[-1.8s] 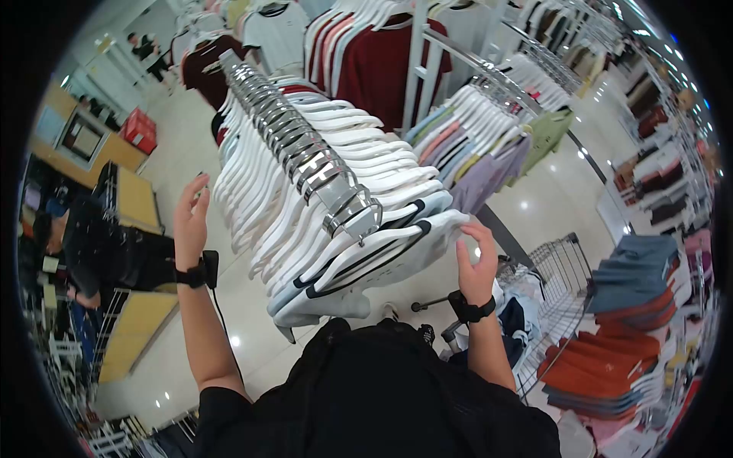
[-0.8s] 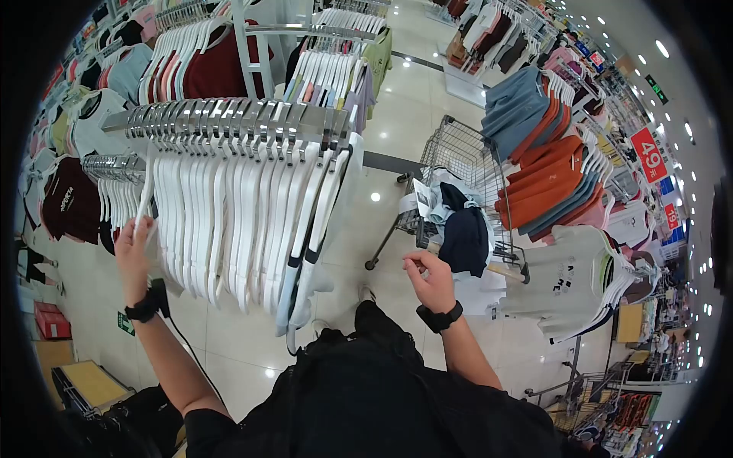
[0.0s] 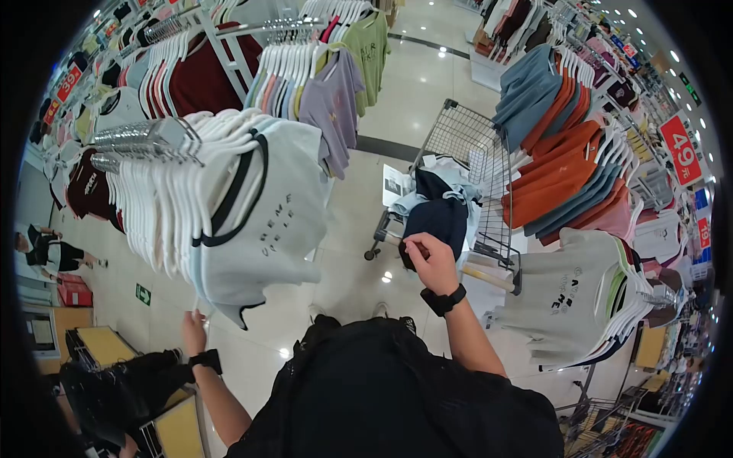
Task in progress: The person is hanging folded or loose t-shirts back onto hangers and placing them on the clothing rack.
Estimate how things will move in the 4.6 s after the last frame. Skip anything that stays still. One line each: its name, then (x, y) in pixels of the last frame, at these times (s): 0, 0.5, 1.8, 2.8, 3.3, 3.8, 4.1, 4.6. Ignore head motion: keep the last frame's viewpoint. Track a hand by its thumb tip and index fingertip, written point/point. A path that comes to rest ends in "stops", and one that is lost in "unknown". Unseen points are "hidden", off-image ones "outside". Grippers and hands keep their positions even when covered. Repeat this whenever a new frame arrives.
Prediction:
white plastic hanger: (197, 305) (334, 301) (357, 169) (421, 167) (441, 176) (409, 169) (376, 191) (354, 213)
navy t-shirt with light blue trim: (435, 223) (431, 234) (428, 206) (423, 229) (440, 215) (449, 192) (420, 195) (410, 198)
left hand: (196, 310)/(198, 318) (318, 312)/(315, 321) (335, 188)/(334, 192) (390, 202)/(389, 203) (399, 205)/(392, 210) (343, 203)/(329, 215) (300, 219)/(293, 231) (261, 230)/(261, 239)
right hand: (409, 245)/(408, 244) (447, 251)/(455, 239) (424, 191)/(426, 185) (460, 177)/(460, 182) (480, 162)/(481, 166) (494, 145)/(493, 145) (457, 152)/(455, 149) (477, 170)/(475, 166)

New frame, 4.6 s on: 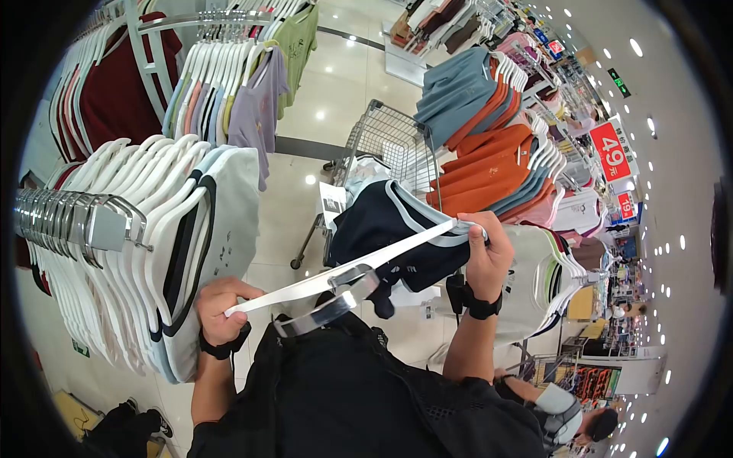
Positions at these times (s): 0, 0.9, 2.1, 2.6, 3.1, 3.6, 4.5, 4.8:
white plastic hanger: (341, 271) (408, 308) (449, 357) (381, 352) (304, 447) (308, 386) (315, 262) (274, 250)
navy t-shirt with light blue trim: (389, 243) (462, 283) (520, 319) (451, 378) (328, 438) (290, 414) (358, 275) (351, 273)
left hand: (247, 315)/(234, 313) (350, 361)/(327, 367) (412, 418)/(379, 423) (287, 366)/(301, 355) (336, 375)/(340, 357) (245, 348)/(245, 329) (280, 330)/(272, 323) (266, 336)/(261, 337)
right hand: (468, 223)/(463, 217) (486, 258)/(477, 256) (489, 305)/(488, 298) (460, 341)/(431, 342) (337, 442)/(316, 439) (350, 385)/(337, 379) (346, 231)/(335, 228) (322, 205)/(306, 190)

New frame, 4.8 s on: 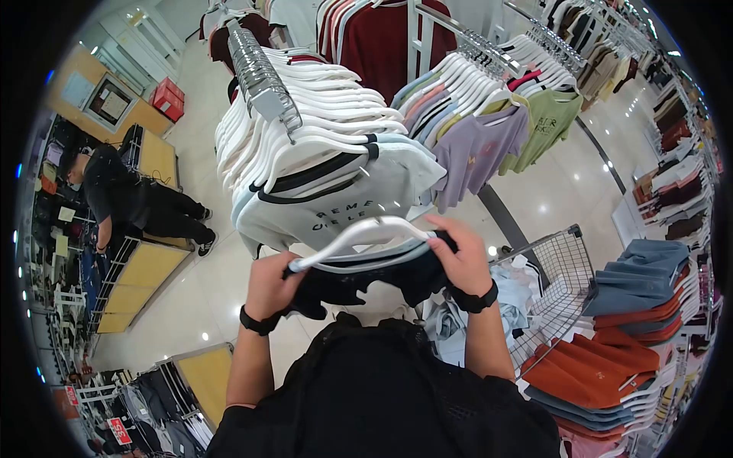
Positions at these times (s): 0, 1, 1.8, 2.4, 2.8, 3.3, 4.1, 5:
white plastic hanger: (369, 231) (304, 132) (290, 178) (300, 145) stops
navy t-shirt with light blue trim: (366, 281) (362, 184) (346, 236) (338, 203) stops
white plastic hanger: hidden hidden (220, 95) (220, 95) (220, 95) (224, 88) (236, 112) (302, 280)
left hand: (305, 269)/(301, 265) (264, 175)/(268, 157) (247, 207)/(253, 201) (214, 215)/(228, 197) (215, 117)/(220, 110) (215, 113)/(221, 117) (212, 152)/(216, 154) (286, 288)/(282, 291)
right hand: (430, 240)/(431, 220) (408, 232)/(407, 223) (327, 212)/(338, 194) (310, 208)/(324, 190) (322, 218)/(332, 208) (330, 226)/(337, 219) (325, 226)/(331, 221) (406, 289)/(412, 284)

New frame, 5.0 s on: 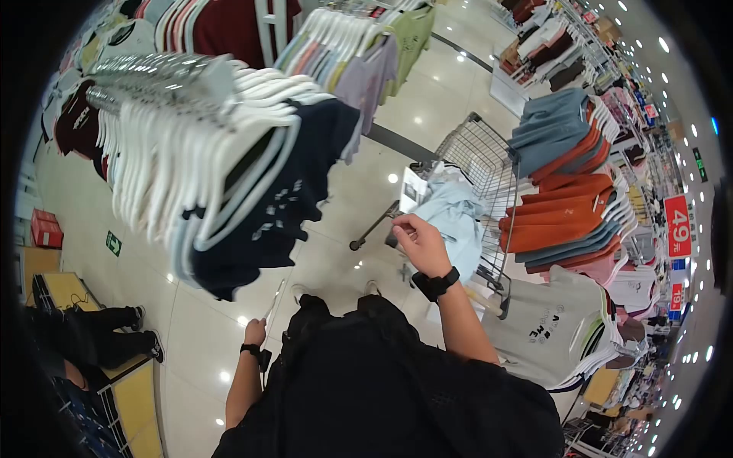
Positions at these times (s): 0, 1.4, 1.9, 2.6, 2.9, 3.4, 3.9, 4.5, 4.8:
white plastic hanger: (274, 301) (458, 236) (490, 234) (469, 259) (468, 257) (440, 263) (368, 306) (281, 337) (251, 351)
light blue t-shirt with small chest logo: (449, 223) (452, 238) (458, 249) (436, 244) (442, 249) (462, 265) (433, 264) (393, 328) (305, 357)
left hand: (264, 319)/(262, 325) (425, 286)/(420, 294) (454, 273)/(451, 272) (432, 304)/(427, 306) (428, 302)/(423, 303) (401, 305)/(394, 310) (326, 347)/(321, 351) (245, 385)/(255, 383) (235, 394)/(242, 391)
right hand: (396, 230)/(396, 223) (485, 218)/(486, 213) (507, 254)/(507, 251) (473, 211)/(473, 206) (486, 216)/(481, 219) (453, 277)/(442, 265) (462, 239)/(473, 224) (392, 280)/(398, 272) (303, 321)/(309, 316)

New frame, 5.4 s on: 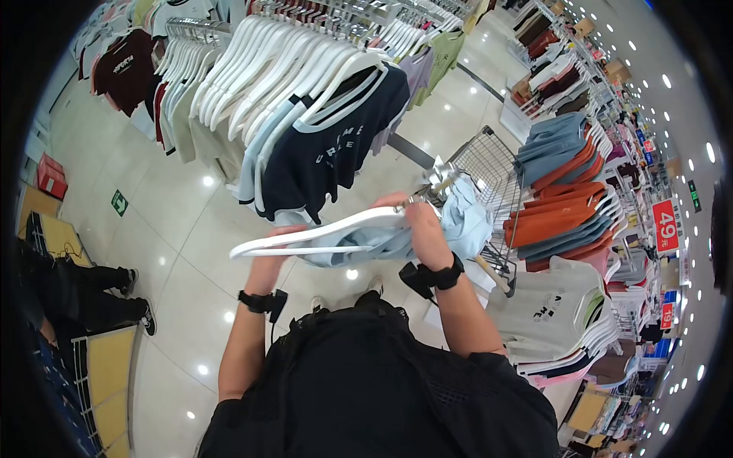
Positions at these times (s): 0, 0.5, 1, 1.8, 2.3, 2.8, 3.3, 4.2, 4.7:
white plastic hanger: (344, 231) (438, 224) (471, 203) (389, 82) (338, 81) (345, 82) stops
light blue t-shirt with small chest logo: (361, 244) (403, 258) (408, 221) (382, 160) (349, 131) (346, 146) stops
white plastic hanger: hidden hidden hidden hidden hidden (237, 36) (230, 55) (230, 92) (286, 107)
left hand: (288, 239)/(299, 231) (332, 233)/(335, 225) (430, 220)/(433, 205) (362, 139)/(347, 154) (324, 130)/(311, 140) (239, 85)/(239, 69) (207, 86)/(214, 83) (215, 163)/(219, 160) (256, 250)/(255, 245)
right hand: (400, 201)/(380, 212) (478, 226)/(469, 223) (478, 211)/(479, 207) (508, 188)/(506, 183) (487, 196)/(484, 194) (402, 173)/(398, 171) (383, 172)/(381, 171) (368, 165)/(368, 164) (355, 154)/(351, 148)

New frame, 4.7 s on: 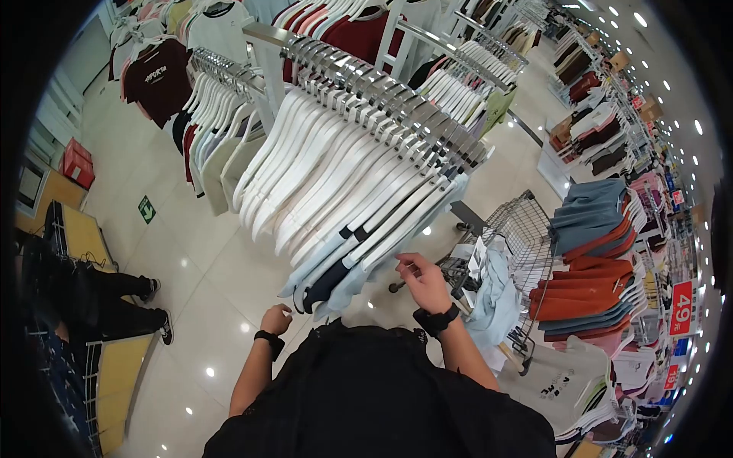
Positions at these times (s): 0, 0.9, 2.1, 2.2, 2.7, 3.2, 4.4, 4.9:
white plastic hanger: (331, 199) (465, 281) (515, 298) (516, 297) (510, 302) (516, 304) (541, 285) (487, 327)
light blue t-shirt: (495, 298) (495, 298) (491, 304) (488, 302) (477, 301) (501, 304) (518, 324) (494, 342)
left hand: (289, 317)/(288, 311) (433, 311)/(427, 301) (490, 326)/(482, 328) (490, 324)/(482, 327) (484, 331)/(477, 334) (490, 333)/(483, 337) (506, 338)/(509, 333) (459, 360)/(460, 355)
right hand: (403, 268)/(399, 258) (489, 298)/(490, 288) (517, 295)/(511, 289) (514, 293)/(511, 285) (510, 290)/(507, 291) (532, 290)/(531, 289) (522, 323)/(518, 304) (491, 381)/(485, 376)

